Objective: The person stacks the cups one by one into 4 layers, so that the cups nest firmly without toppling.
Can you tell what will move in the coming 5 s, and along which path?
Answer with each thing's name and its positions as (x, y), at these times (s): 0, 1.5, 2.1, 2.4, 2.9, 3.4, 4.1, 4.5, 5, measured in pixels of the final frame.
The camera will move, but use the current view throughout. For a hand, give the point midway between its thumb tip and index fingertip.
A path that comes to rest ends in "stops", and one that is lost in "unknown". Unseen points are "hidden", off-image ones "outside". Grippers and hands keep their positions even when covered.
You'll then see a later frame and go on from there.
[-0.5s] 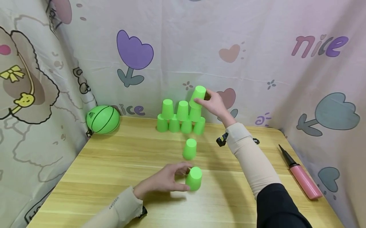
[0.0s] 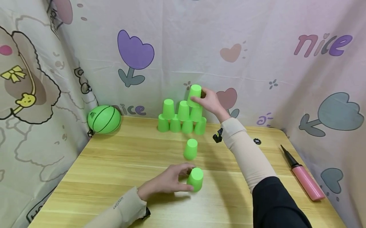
green plastic cup: (196, 179) (190, 176) (176, 150) (171, 136) (172, 118) (177, 101) (177, 93) stops
left hand: (193, 182) (189, 177) (173, 150) (168, 135) (167, 116) (173, 98) (172, 89) stops
right hand: (189, 95) (197, 93) (202, 115) (196, 127) (189, 142) (187, 147) (187, 150) stops

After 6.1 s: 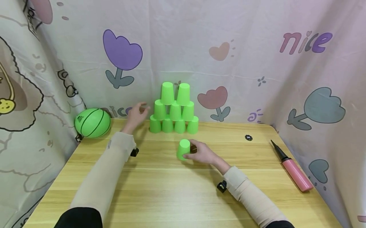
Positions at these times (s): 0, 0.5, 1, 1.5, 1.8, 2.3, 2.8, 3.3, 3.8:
green plastic cup: (184, 149) (184, 150) (184, 150) (183, 138) (182, 120) (182, 87) (179, 76) (176, 74) (175, 74)
left hand: (143, 104) (148, 114) stops
right hand: (180, 152) (180, 151) (180, 152) (179, 140) (179, 121) (177, 87) (173, 76) (171, 74) (171, 74)

